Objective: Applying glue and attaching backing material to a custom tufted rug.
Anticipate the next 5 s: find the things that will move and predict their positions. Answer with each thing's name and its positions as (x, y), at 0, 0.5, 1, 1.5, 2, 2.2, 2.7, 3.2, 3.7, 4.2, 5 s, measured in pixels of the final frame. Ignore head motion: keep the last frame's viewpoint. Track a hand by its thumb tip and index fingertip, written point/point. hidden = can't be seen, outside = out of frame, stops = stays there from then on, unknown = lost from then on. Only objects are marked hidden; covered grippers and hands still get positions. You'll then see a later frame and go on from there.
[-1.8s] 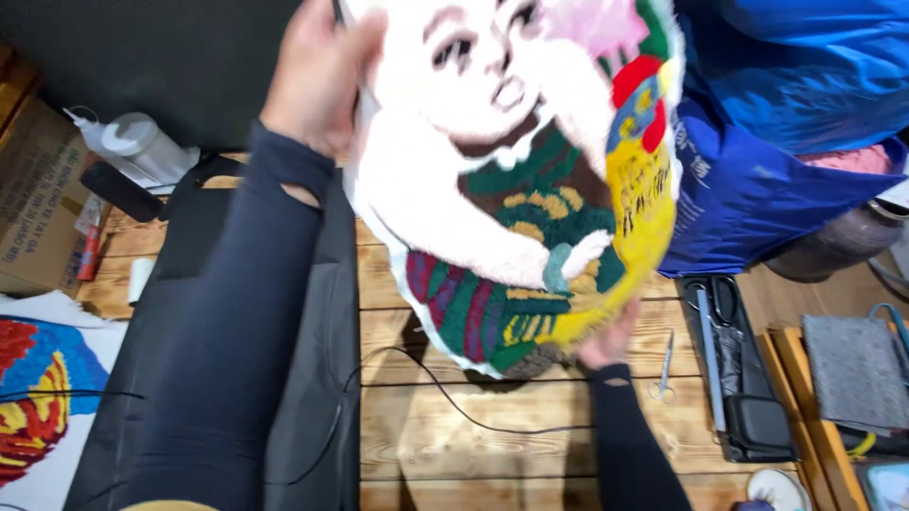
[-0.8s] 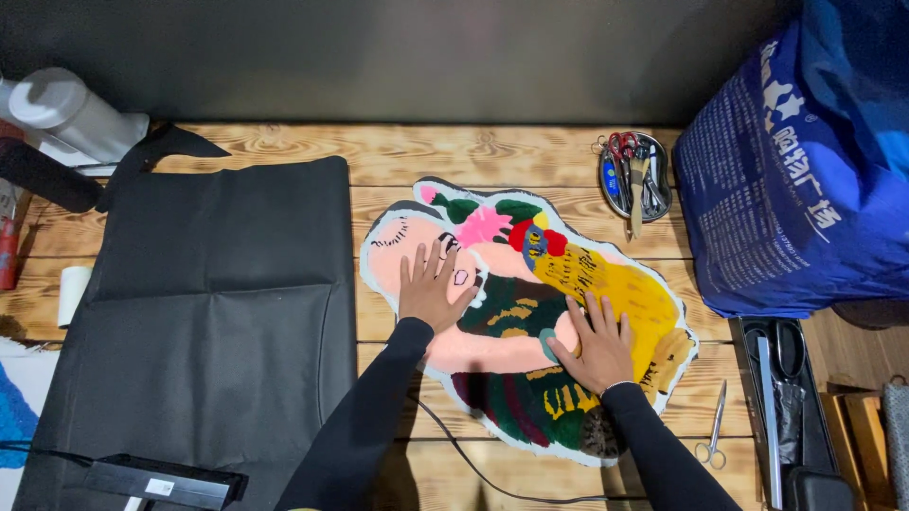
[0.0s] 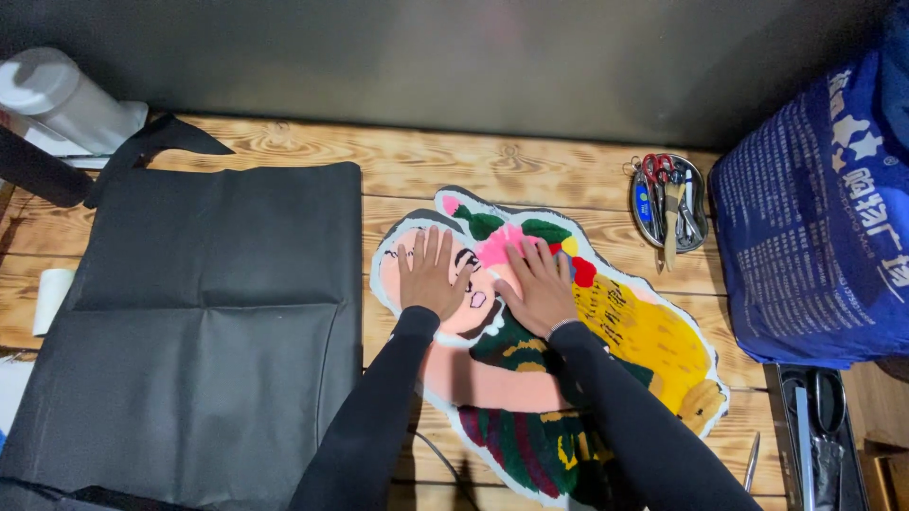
left hand: (472, 267)/(446, 230) (467, 262)/(444, 226) (468, 261)/(445, 224) (456, 246)/(428, 215) (454, 244)/(427, 215) (452, 245)/(427, 216) (471, 256)/(454, 222) (511, 252)/(504, 218) (510, 271)/(505, 237) (449, 265)/(429, 230) (417, 335)/(399, 329)
right hand: (499, 284)/(514, 245) (465, 239)/(465, 207) (452, 219)/(443, 193) (458, 223)/(446, 198) (451, 226)/(444, 198) (452, 229)/(455, 191) (500, 247)/(516, 208) (513, 235)/(522, 200) (513, 257)/(522, 222) (518, 258)/(532, 223) (461, 409)/(459, 359)

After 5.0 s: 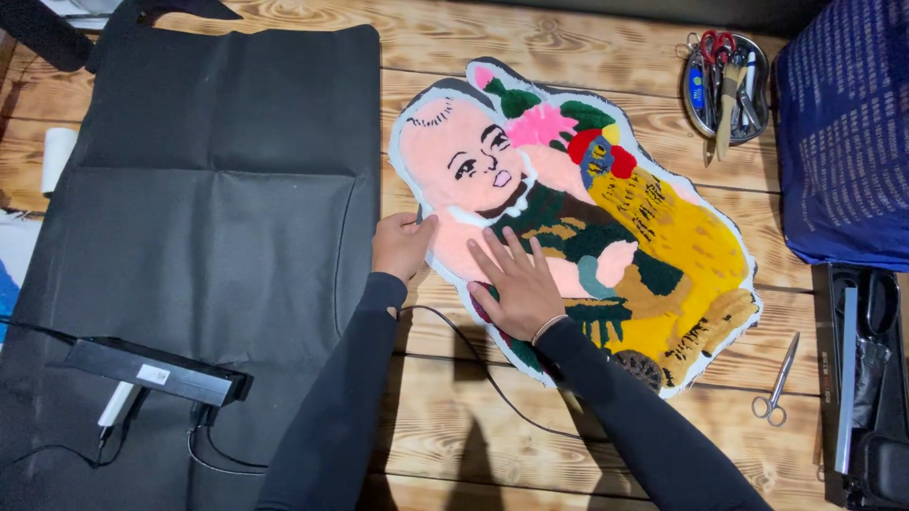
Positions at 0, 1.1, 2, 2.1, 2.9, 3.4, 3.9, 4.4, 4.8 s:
left hand: (432, 216)/(413, 215) (422, 224)/(418, 224) (438, 220)/(432, 224) (434, 211)/(434, 213) (437, 195)/(443, 195) (426, 176)/(434, 184) (430, 169)/(426, 173) (475, 148)/(453, 107) (478, 142)/(461, 106)
right hand: (474, 284)/(475, 237) (438, 236)/(428, 205) (426, 268)/(448, 213) (424, 269)/(446, 212) (463, 253)/(488, 205) (470, 273)/(494, 223) (483, 222)/(506, 185) (484, 169)/(506, 132) (485, 154)/(506, 114)

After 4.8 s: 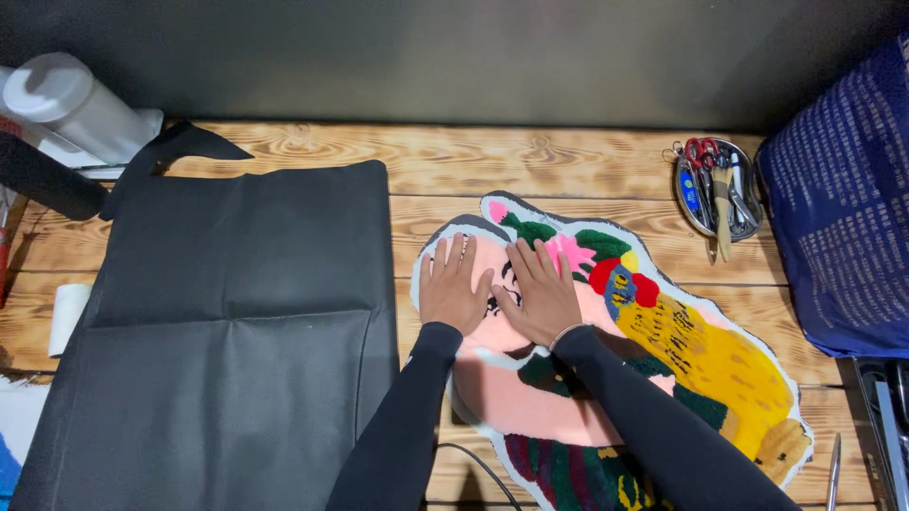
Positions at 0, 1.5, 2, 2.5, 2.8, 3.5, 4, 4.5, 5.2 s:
left hand: (489, 271)/(468, 236) (565, 240)/(552, 203) (649, 273)/(640, 235) (687, 292)/(684, 255) (686, 294)/(687, 257) (692, 376)/(693, 337) (698, 364)/(697, 320) (690, 499)/(673, 415) (508, 407)/(455, 381)
right hand: (499, 287)/(514, 245) (584, 249)/(610, 221) (656, 304)/(679, 271) (706, 349)/(735, 309) (701, 361)/(735, 322) (699, 395)/(742, 361) (715, 430)/(752, 390) (704, 419)/(736, 378) (680, 469)/(720, 420)

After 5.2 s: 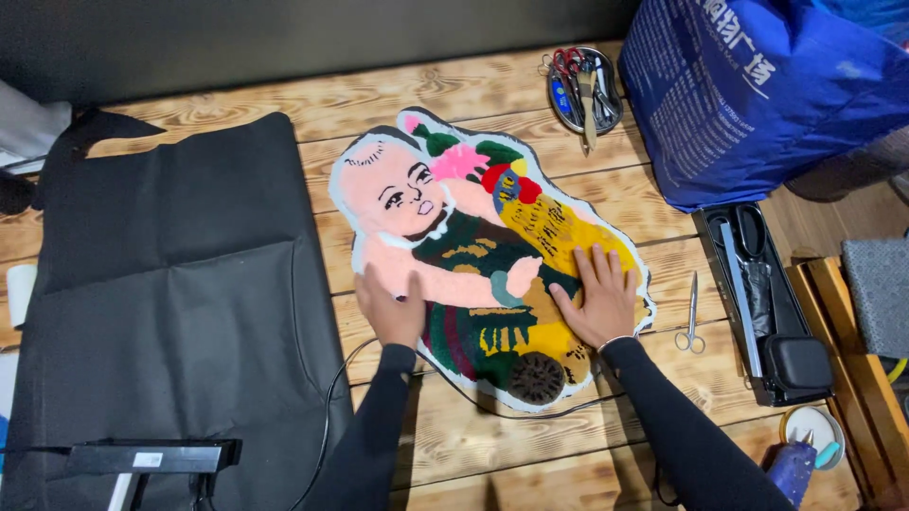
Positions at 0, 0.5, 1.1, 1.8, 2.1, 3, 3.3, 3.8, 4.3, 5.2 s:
colorful tufted rug with black backing: (490, 260) (492, 264) (531, 273) (534, 272) (535, 270) (531, 279) stops
left hand: (414, 275)/(367, 265) (382, 257)/(381, 265) (448, 277)/(436, 242) (486, 196)/(481, 156) (508, 210)/(508, 172) (478, 171)/(480, 181) (479, 176)/(478, 184) (481, 189)/(474, 195) (471, 182)/(469, 183) (473, 178)/(471, 179)
right hand: (552, 290)/(579, 248) (459, 344)/(474, 292) (419, 204)/(460, 166) (502, 209)/(492, 196) (522, 187)/(493, 181) (502, 190)/(477, 190) (508, 195)/(478, 192) (508, 190)/(505, 201) (502, 197)/(501, 208) (514, 201)/(513, 213)

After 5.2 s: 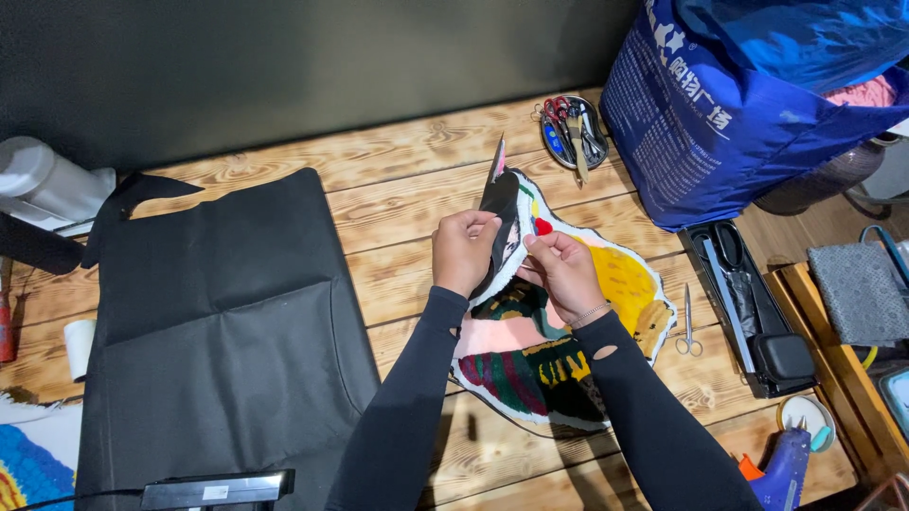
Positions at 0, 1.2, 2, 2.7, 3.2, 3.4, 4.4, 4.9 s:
colorful tufted rug with black backing: (550, 309) (550, 311) (558, 316) (573, 325) stops
blue hot glue gun: (784, 471) (784, 471) (784, 471) (805, 497) (820, 506) outside outside outside
left hand: (496, 220)/(493, 220) (495, 222)/(496, 221) (524, 248)/(518, 248) (559, 258)/(552, 261) (545, 248)/(538, 251) stops
right hand: (532, 237)/(532, 247) (539, 244)/(536, 249) (556, 259)/(554, 266) (732, 490)/(721, 499) (754, 493)/(743, 488) (788, 509)/(775, 506) (827, 509)/(826, 508) outside

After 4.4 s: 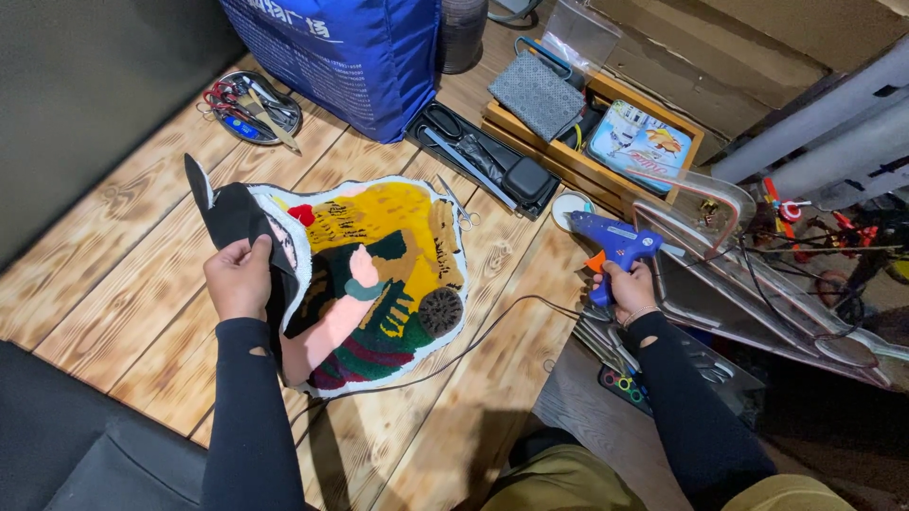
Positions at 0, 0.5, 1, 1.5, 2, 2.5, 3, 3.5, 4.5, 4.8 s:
blue hot glue gun: (616, 243) (620, 235) (620, 238) (626, 241) (644, 239) (627, 235) (635, 228) (651, 221) (315, 207) (248, 204)
right hand: (605, 261)/(606, 261) (610, 259)/(626, 253) (610, 260)/(623, 256) (622, 261)/(621, 259) (654, 267)/(634, 260) (646, 270)/(615, 257) (642, 275)/(621, 242) (666, 244)/(636, 245) (404, 208)/(377, 203) (357, 206)/(345, 197)

